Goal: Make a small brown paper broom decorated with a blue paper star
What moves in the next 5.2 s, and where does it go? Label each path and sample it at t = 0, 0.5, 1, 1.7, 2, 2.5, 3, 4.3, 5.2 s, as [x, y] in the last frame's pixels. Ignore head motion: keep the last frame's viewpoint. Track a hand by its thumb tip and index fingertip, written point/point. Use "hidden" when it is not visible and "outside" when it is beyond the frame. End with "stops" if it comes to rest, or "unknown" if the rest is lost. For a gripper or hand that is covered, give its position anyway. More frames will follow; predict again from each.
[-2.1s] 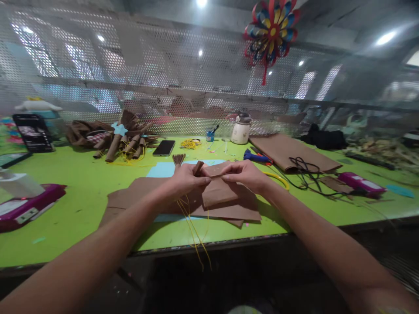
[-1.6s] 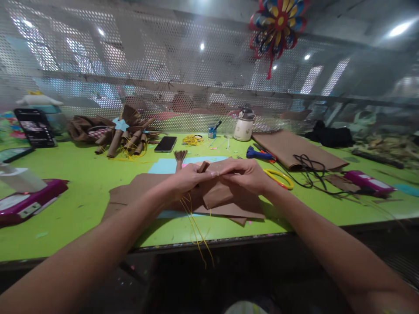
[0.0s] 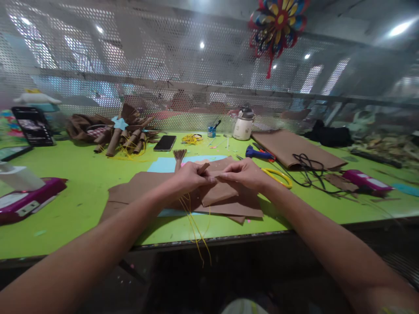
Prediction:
small brown paper sheet: [219, 188] [220, 187] [218, 184] [220, 187] [220, 186] [221, 178] [218, 180] [210, 183] [214, 183]
left hand: [218, 181]/[210, 184] [215, 181]/[208, 183] [210, 179]/[203, 182] [212, 179]/[203, 184] [213, 179]/[208, 183] [212, 175]/[208, 175] [218, 182]/[219, 187] [214, 175]/[208, 178] [215, 176]/[208, 182]
right hand: [221, 177]/[222, 181] [223, 177]/[223, 179] [227, 173]/[233, 182] [221, 178]/[229, 186] [227, 175]/[231, 180] [231, 166]/[227, 166] [230, 182]/[223, 182] [221, 176]/[214, 176] [223, 177]/[219, 173]

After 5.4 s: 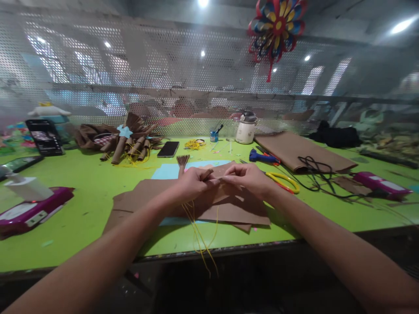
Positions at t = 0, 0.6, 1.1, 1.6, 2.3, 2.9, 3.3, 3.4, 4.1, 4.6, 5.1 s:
small brown paper sheet: [218, 190] [218, 191] [217, 193] [222, 194] [224, 192] [226, 190] [227, 184] [227, 180] [226, 195] [222, 183] [218, 187]
pleated brown paper bundle: [206, 174] [207, 176] [208, 176] [211, 180] [206, 178] [205, 175] [202, 169] [199, 166] [202, 166] [202, 168] [206, 172]
left hand: [219, 182]/[213, 189] [218, 183]/[211, 190] [220, 183]/[215, 190] [221, 186]/[215, 194] [215, 187]/[205, 193] [213, 185]/[211, 191] [214, 178]/[205, 182] [214, 176]/[206, 181] [217, 171]/[215, 180] [218, 181]/[215, 180] [219, 178]/[207, 187]
right hand: [225, 180]/[225, 180] [226, 180]/[225, 179] [223, 182]/[222, 185] [225, 183]/[232, 191] [234, 181]/[240, 190] [228, 183]/[232, 191] [235, 168]/[234, 176] [239, 163]/[231, 166] [230, 187]/[226, 195] [229, 182]/[225, 177] [227, 185]/[221, 180]

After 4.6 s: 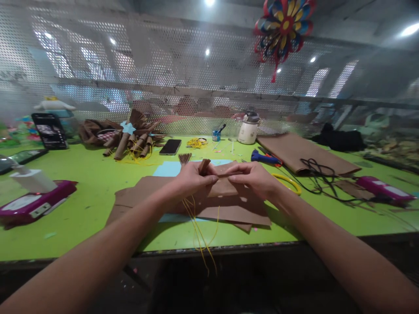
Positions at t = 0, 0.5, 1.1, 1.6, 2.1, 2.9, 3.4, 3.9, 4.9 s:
small brown paper sheet: [223, 181] [219, 186] [220, 190] [221, 192] [222, 192] [225, 190] [226, 186] [225, 179] [226, 176]
pleated brown paper bundle: [204, 167] [208, 171] [209, 174] [213, 179] [215, 181] [210, 177] [209, 175] [204, 169] [201, 167]
left hand: [219, 180]/[216, 179] [221, 177]/[208, 186] [222, 182]/[210, 189] [223, 186]/[217, 195] [224, 188]/[219, 194] [224, 186]/[213, 191] [222, 181]/[212, 191] [218, 176]/[208, 184] [217, 177]/[212, 182]
right hand: [230, 181]/[227, 176] [228, 184]/[222, 179] [230, 186]/[221, 176] [227, 184]/[230, 186] [227, 184]/[231, 187] [231, 181]/[232, 185] [234, 176]/[237, 179] [237, 173]/[240, 176] [238, 168]/[240, 172]

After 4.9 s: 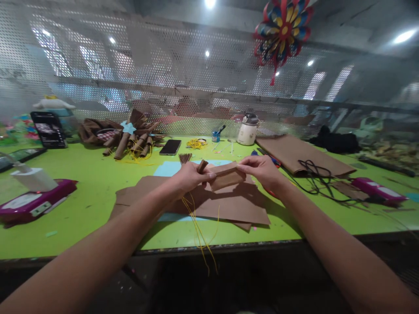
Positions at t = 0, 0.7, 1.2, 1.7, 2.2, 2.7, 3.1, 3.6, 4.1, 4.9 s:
small brown paper sheet: [226, 176] [228, 172] [229, 185] [222, 191] [224, 194] [225, 191] [224, 191] [225, 191] [220, 188] [221, 185]
pleated brown paper bundle: [202, 167] [199, 162] [199, 161] [213, 181] [215, 190] [216, 195] [217, 196] [220, 205] [207, 174] [208, 176]
left hand: [217, 177]/[212, 182] [217, 170]/[210, 176] [219, 169]/[218, 174] [214, 190]/[210, 194] [217, 190]/[215, 197] [212, 193]/[210, 196] [214, 193]/[210, 195] [215, 195]/[216, 198] [217, 180]/[207, 188] [219, 185]/[211, 186]
right hand: [238, 168]/[240, 172] [242, 167]/[234, 160] [232, 180]/[232, 187] [224, 191]/[223, 194] [226, 192]/[222, 194] [236, 194]/[237, 198] [234, 194]/[237, 197] [236, 195]/[235, 198] [233, 184]/[234, 188] [234, 180]/[234, 185]

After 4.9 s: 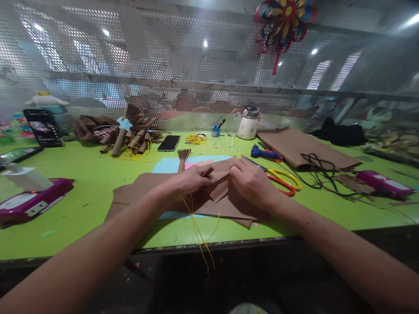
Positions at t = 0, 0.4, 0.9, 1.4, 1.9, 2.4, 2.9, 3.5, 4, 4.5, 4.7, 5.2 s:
small brown paper sheet: [220, 181] [223, 181] [225, 185] [226, 184] [225, 187] [230, 183] [235, 182] [223, 187] stops
pleated brown paper bundle: [206, 172] [208, 172] [215, 178] [211, 175] [210, 176] [209, 174] [207, 172] [207, 169] [213, 185] [214, 187] [214, 188] [212, 192]
left hand: [218, 181]/[210, 182] [219, 181]/[214, 185] [220, 182]/[215, 189] [224, 182]/[215, 189] [221, 185]/[211, 191] [221, 184]/[213, 191] [227, 185]/[223, 192] [218, 171]/[214, 178] [215, 188]/[207, 195] [215, 188]/[211, 193] [213, 188]/[208, 194] [209, 194]/[206, 197]
right hand: [234, 176]/[233, 181] [235, 178]/[228, 168] [233, 178]/[234, 180] [233, 177]/[235, 181] [230, 183]/[231, 186] [237, 177]/[238, 181] [239, 188]/[229, 176] [228, 188]/[230, 195] [223, 190]/[221, 192] [223, 190]/[222, 192] [228, 189]/[228, 193] [235, 192]/[234, 195]

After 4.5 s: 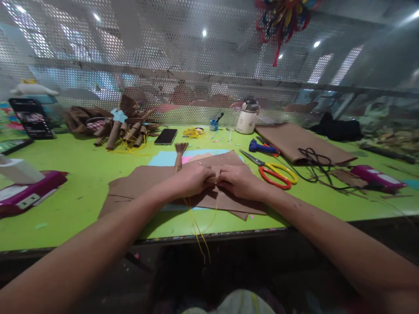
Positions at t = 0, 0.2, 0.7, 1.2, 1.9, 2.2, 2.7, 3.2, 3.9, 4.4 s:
small brown paper sheet: [218, 179] [219, 179] [220, 181] [219, 181] [217, 180] [217, 179] [222, 177] [222, 178] [227, 171] [234, 174]
pleated brown paper bundle: [210, 181] [211, 182] [209, 186] [209, 176] [206, 166] [204, 165] [214, 174] [215, 174] [209, 167] [207, 167]
left hand: [212, 181]/[208, 186] [210, 182]/[205, 187] [206, 187]/[203, 190] [211, 183]/[206, 190] [222, 175]/[221, 181] [221, 175]/[218, 182] [224, 178]/[220, 186] [221, 177]/[222, 185] [222, 173]/[213, 182] [225, 174]/[222, 188]
right hand: [220, 183]/[219, 186] [224, 183]/[225, 186] [231, 185]/[230, 188] [233, 179]/[232, 184] [234, 173]/[229, 176] [232, 174]/[226, 175] [228, 176]/[229, 180] [228, 176]/[228, 177] [239, 161]/[239, 165] [241, 172]/[231, 163]

